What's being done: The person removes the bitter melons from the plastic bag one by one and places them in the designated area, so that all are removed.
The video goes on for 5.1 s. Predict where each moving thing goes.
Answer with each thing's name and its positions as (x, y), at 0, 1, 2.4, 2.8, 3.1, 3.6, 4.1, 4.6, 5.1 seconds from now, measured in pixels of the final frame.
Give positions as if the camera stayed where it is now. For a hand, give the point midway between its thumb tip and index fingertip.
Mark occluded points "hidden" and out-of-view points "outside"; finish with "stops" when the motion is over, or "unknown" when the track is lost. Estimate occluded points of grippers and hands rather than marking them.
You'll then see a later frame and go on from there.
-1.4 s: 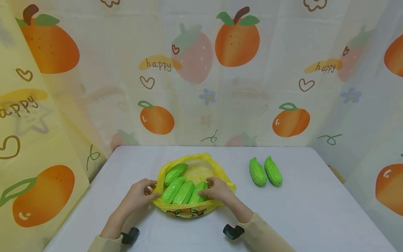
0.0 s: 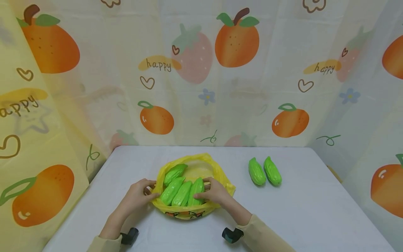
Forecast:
green bitter melon: (196, 193) (198, 189) (213, 177) (218, 176) (225, 174) (235, 171) (244, 169) (254, 167) (264, 167)
right hand: (195, 188) (196, 182) (211, 169) (216, 167) (222, 165) (232, 162) (242, 159) (250, 158) (260, 158)

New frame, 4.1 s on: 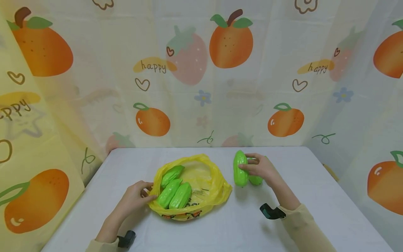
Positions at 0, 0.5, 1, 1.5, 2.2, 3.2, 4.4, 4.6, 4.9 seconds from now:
green bitter melon: (241, 169) (250, 167) (260, 167) (270, 166) (284, 168) (288, 172) stops
right hand: (238, 159) (247, 158) (256, 157) (266, 158) (281, 161) (285, 165) (279, 165) stops

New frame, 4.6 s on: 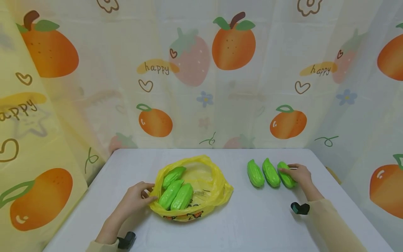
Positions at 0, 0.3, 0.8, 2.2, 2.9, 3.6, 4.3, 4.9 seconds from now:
right hand: (281, 168) (282, 168) (284, 170) (288, 171) (292, 164) (273, 161) (244, 164) (224, 166)

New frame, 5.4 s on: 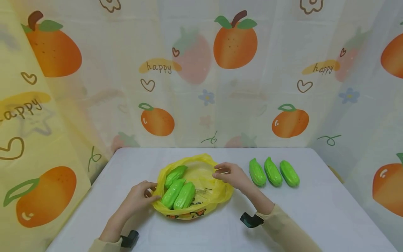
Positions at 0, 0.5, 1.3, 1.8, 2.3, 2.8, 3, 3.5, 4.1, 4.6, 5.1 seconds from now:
green bitter melon: (185, 196) (185, 196) (185, 196) (184, 196) (184, 196) (184, 195) (184, 195) (182, 195) (187, 190) (193, 185) (200, 182)
right hand: (210, 171) (197, 177) (190, 188) (188, 189) (186, 190) (187, 189) (186, 189) (183, 190) (186, 184) (191, 176) (197, 173)

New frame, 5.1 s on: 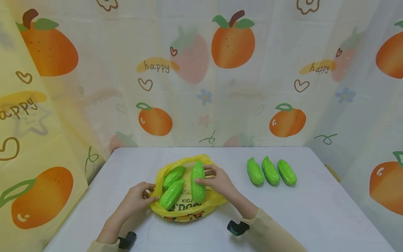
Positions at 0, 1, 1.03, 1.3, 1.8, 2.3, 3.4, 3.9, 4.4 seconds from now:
green bitter melon: (198, 182) (213, 182) (214, 182) (219, 184) (229, 187) (238, 193) (256, 204) (265, 206) (266, 206)
right hand: (195, 173) (209, 174) (210, 174) (214, 174) (224, 178) (233, 183) (250, 193) (257, 195) (259, 193)

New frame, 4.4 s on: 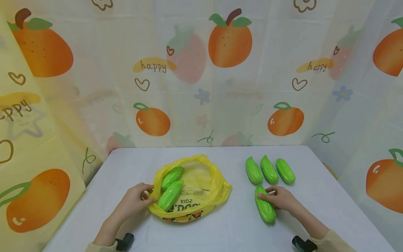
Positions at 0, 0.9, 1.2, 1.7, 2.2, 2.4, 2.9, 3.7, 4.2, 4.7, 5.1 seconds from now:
right hand: (258, 193) (258, 193) (257, 192) (258, 192) (261, 189) (261, 185) (250, 176) (218, 173) (202, 176) (190, 177) (185, 182)

